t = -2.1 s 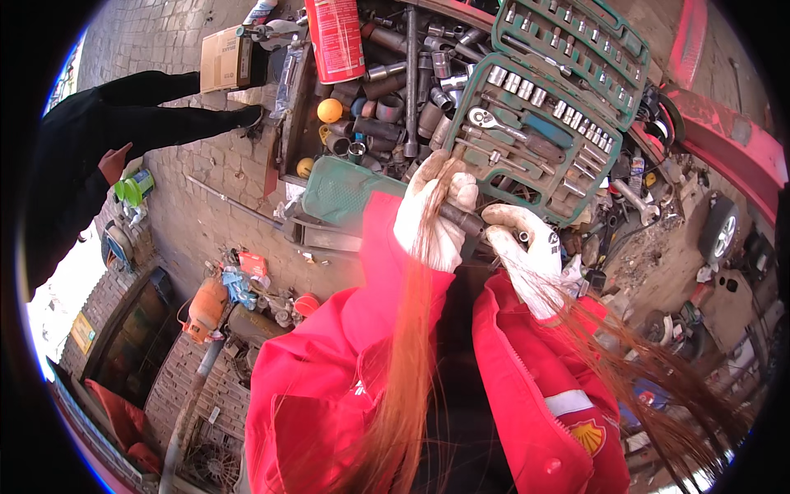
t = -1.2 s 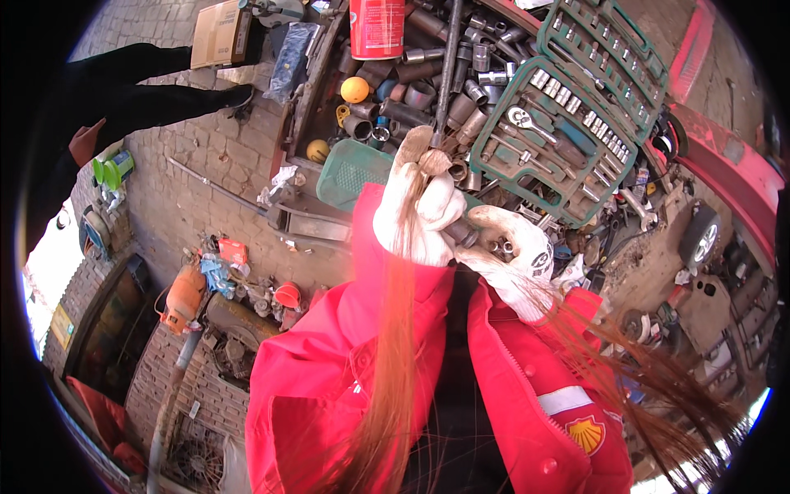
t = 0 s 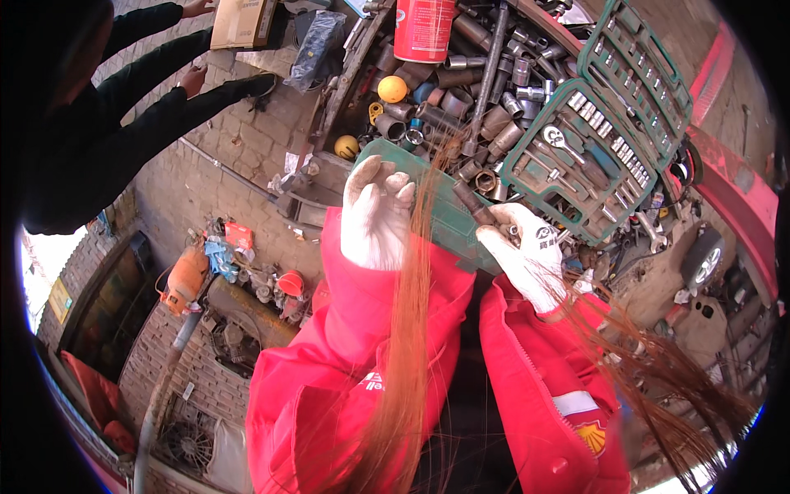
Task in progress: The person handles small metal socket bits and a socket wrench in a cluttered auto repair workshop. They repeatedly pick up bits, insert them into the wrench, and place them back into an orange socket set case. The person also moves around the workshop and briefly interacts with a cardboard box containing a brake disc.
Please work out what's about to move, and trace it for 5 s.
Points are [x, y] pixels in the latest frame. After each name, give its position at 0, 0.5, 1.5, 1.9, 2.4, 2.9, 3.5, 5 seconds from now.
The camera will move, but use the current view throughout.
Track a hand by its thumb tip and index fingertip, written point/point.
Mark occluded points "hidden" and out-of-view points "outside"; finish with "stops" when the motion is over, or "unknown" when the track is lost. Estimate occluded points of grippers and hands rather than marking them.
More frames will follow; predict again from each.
handful of small metal socket bits: [512, 233] [510, 263] [504, 324] [484, 371] [441, 384] [377, 384] [353, 341] [342, 275]
long dark metal socket: [472, 203] [472, 176] hidden hidden hidden hidden hidden hidden
left hand: [368, 190]/[372, 159] [386, 190]/[386, 154] [401, 289]/[452, 277] [345, 353]/[342, 329] [268, 349]/[259, 329] [217, 324]/[211, 294] [205, 319]/[191, 284] [375, 57]/[373, 39]
right hand: [484, 234]/[493, 214] [472, 184]/[477, 163] [518, 307]/[500, 289] [487, 356]/[476, 342] [453, 377]/[431, 357] [394, 380]/[364, 364] [354, 318]/[328, 310] [426, 279]/[356, 218]

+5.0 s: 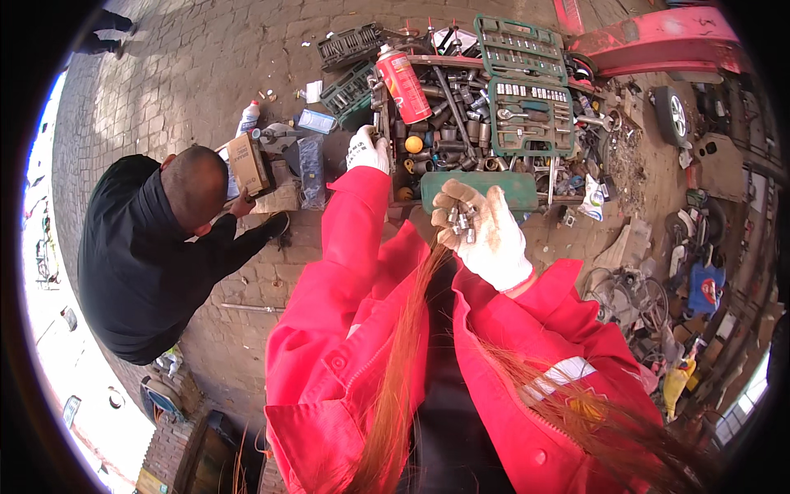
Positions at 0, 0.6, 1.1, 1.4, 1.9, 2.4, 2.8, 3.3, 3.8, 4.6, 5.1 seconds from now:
handful of small metal socket bits: [463, 221] [466, 224] [470, 225] [468, 227] [465, 238] hidden hidden hidden [431, 249] [397, 252] [396, 260]
left hand: [383, 138]/[374, 129] [392, 143]/[370, 126] [385, 139]/[365, 126] [408, 207]/[410, 175] [421, 249]/[423, 205] [424, 235]/[455, 214] [450, 241]/[474, 225] [444, 219]/[467, 213] [409, 224]/[433, 225] [374, 229]/[392, 233] [371, 239]/[391, 240]
right hand: [500, 187]/[452, 188] [507, 187]/[455, 189] [508, 195]/[460, 191] [486, 238]/[459, 188] [481, 245]/[454, 200] [432, 252]/[428, 232] [438, 280]/[435, 273] [449, 302]/[444, 289] [532, 153]/[531, 139] [576, 108]/[576, 109] [558, 79]/[561, 88]

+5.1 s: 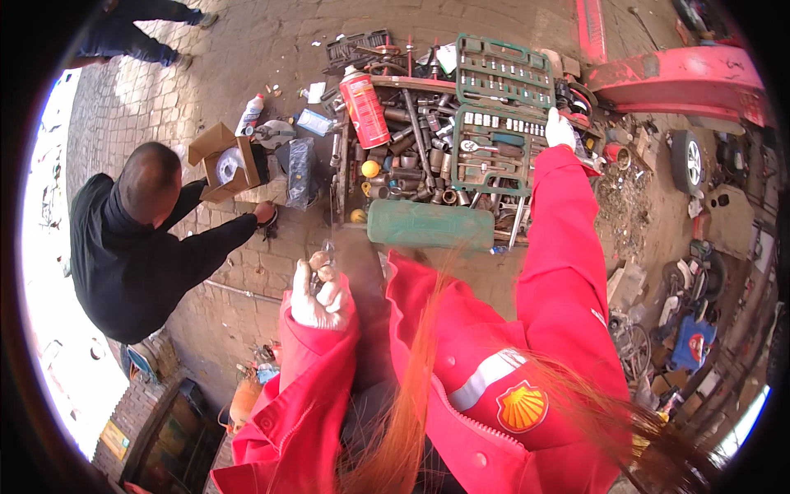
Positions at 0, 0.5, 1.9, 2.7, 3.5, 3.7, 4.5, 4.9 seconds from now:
green socket set case: [502, 111] [511, 114] [386, 159] [266, 170] [279, 87] [292, 82] [299, 82] [305, 84]
handful of small metal socket bits: [316, 280] [312, 289] [245, 332] [204, 323] hidden hidden hidden hidden
left hand: [298, 258]/[314, 261] [294, 272]/[310, 264] [231, 320]/[238, 317] [193, 313]/[199, 308] [237, 220]/[250, 222] [258, 208]/[269, 211] [260, 186]/[267, 188] [260, 188]/[268, 192]
right hand: [552, 108]/[557, 118] [564, 104]/[564, 116] [505, 134]/[513, 125] [343, 156]/[358, 169] [328, 91]/[337, 102] [329, 102]/[343, 89] [333, 86]/[341, 89] [335, 102]/[344, 91]

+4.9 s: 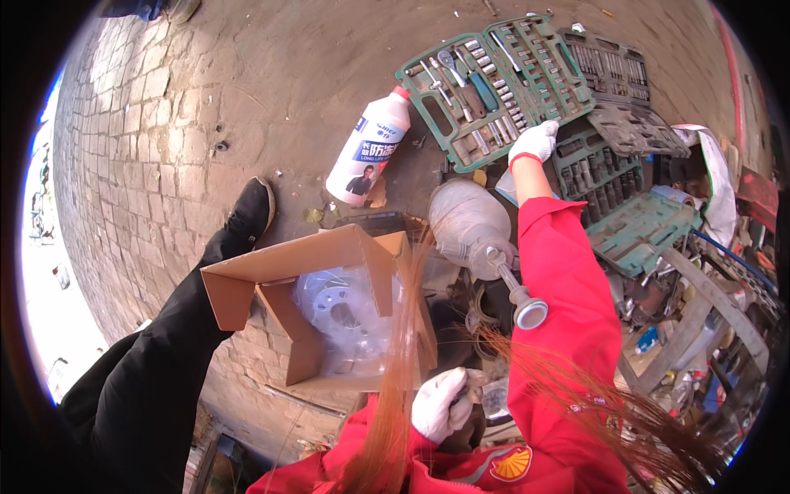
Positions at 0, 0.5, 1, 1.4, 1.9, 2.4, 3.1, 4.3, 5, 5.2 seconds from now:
green socket set case: [496, 89] [503, 95] [499, 106] [499, 106] [499, 106] [499, 106] [499, 106] hidden hidden hidden
handful of small metal socket bits: hidden hidden hidden hidden hidden hidden hidden [698, 451] [727, 423] [734, 409]
left hand: [460, 376]/[479, 380] [456, 368]/[481, 374] [468, 370]/[486, 377] [458, 391]/[478, 396] outside outside outside [704, 445]/[698, 447] [734, 415]/[730, 420] [740, 402]/[737, 406]
right hand: [529, 136]/[549, 123] [532, 134]/[539, 136] [509, 148]/[493, 154] [642, 332]/[631, 311] outside unknown

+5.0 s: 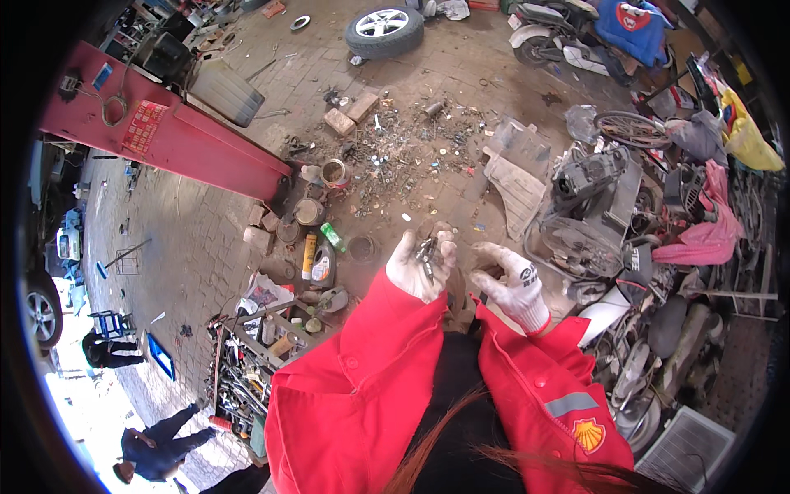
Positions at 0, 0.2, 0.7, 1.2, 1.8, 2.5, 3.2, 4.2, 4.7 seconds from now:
handful of small metal socket bits: [427, 256] [445, 179] [454, 55] outside outside outside outside outside outside
left hand: [409, 230]/[438, 224] [421, 163]/[450, 151] [437, 48]/[456, 41] outside outside outside outside outside outside
right hand: [478, 277]/[480, 249] [459, 212]/[463, 174] [461, 65]/[458, 49] outside outside outside outside outside outside

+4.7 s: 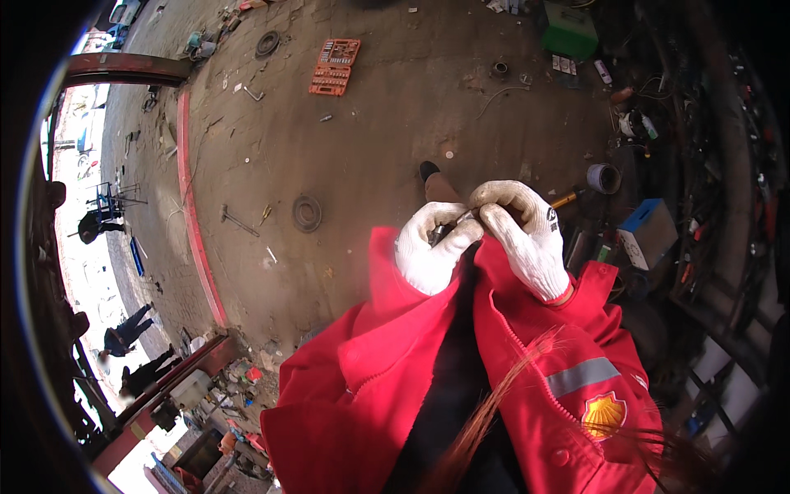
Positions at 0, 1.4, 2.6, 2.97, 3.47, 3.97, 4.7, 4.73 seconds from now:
handful of small metal socket bits: [444, 231] outside outside hidden hidden hidden hidden hidden
orange socket set case: [334, 67] [334, 67] [334, 67] [334, 67] [334, 67] [347, 75] stops
left hand: [471, 225]/[467, 217] outside outside [295, 20]/[305, 20] [319, 42]/[326, 43] [354, 54]/[358, 51] [349, 61]/[352, 58] [348, 61]/[351, 58]
right hand: [488, 212]/[479, 201] outside outside [296, 14]/[299, 16] [310, 40]/[313, 43] [338, 52]/[332, 52] [339, 69]/[337, 71] [340, 71]/[338, 72]

